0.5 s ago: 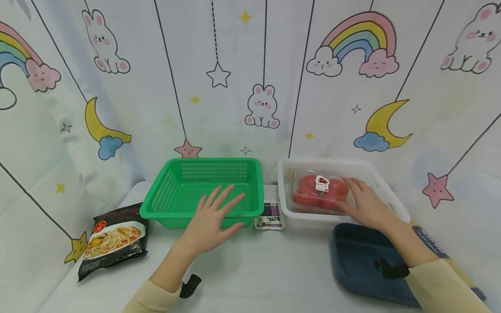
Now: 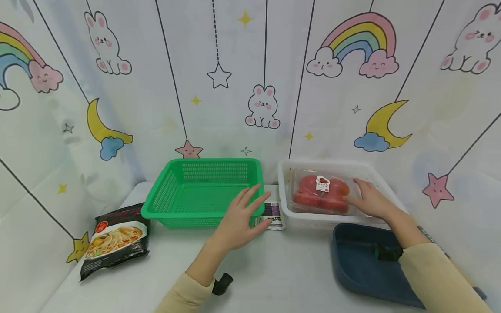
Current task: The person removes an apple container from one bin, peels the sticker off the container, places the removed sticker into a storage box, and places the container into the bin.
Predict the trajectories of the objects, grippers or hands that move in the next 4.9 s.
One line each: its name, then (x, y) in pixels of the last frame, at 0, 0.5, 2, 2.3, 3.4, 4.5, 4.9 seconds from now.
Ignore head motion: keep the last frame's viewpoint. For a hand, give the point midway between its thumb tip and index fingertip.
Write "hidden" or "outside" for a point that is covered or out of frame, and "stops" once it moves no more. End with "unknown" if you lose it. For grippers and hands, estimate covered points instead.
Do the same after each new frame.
clear plastic container of red fruit: (323, 192) (323, 192) (324, 190) (323, 188) (328, 177) (276, 207) (267, 225)
white fruit label sticker: (323, 183) (323, 183) (321, 182) (319, 180) (326, 164) (273, 196) (264, 211)
left hand: (271, 207) (294, 206) (298, 212) (298, 212) (291, 199) (234, 209) (223, 224)
right hand: (350, 190) (358, 187) (353, 190) (350, 183) (363, 172) (320, 203) (311, 217)

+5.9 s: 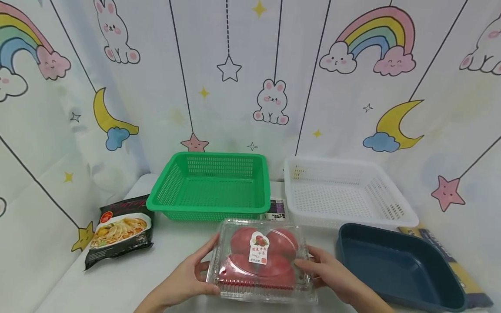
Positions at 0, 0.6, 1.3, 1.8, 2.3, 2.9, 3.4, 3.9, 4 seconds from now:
left hand: (221, 259) (222, 258) (229, 235) (239, 241) stops
right hand: (298, 255) (299, 251) (294, 223) (258, 235) (255, 234) (257, 235) (256, 234) (257, 237) (259, 238)

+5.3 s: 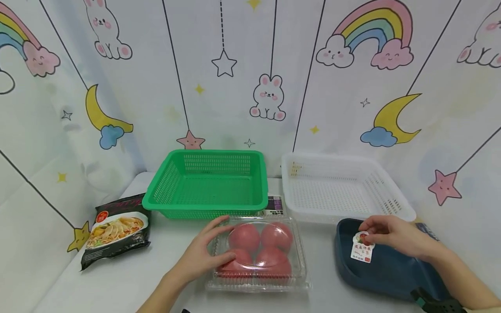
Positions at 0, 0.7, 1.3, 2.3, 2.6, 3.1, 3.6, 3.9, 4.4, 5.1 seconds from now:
white fruit label sticker: (362, 247) (350, 258) stops
left hand: (237, 241) (236, 241) (236, 241) (237, 241) (236, 241) (229, 233) (217, 237) stops
right hand: (364, 238) (358, 247) (351, 225) (298, 224) (295, 228) (295, 236) (293, 244) (293, 244) (295, 239) (296, 236)

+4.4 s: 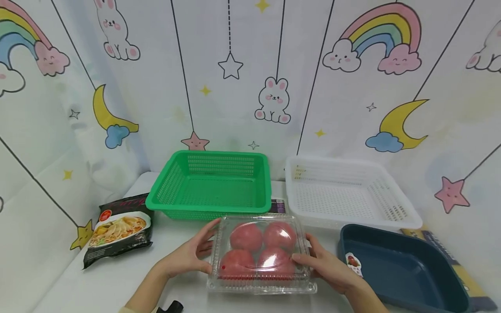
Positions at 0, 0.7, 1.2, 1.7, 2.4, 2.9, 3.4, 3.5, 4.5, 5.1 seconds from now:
clear plastic container of red fruit: (261, 253) (262, 253) (264, 252) (264, 254) (266, 223) (255, 198) (233, 176) (230, 174) (216, 177) (209, 179)
left hand: (218, 241) (219, 240) (216, 233) (202, 218) (192, 207) stops
right hand: (298, 243) (299, 240) (302, 238) (307, 237) (311, 219) (297, 198) (266, 173) (261, 170) (240, 173) (233, 177)

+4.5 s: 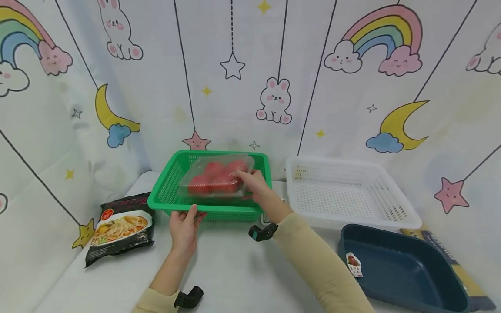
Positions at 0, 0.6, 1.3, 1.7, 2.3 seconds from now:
clear plastic container of red fruit: (218, 177) (210, 178) (207, 181) stops
right hand: (242, 173) (234, 177) (240, 177) (240, 177) (255, 183)

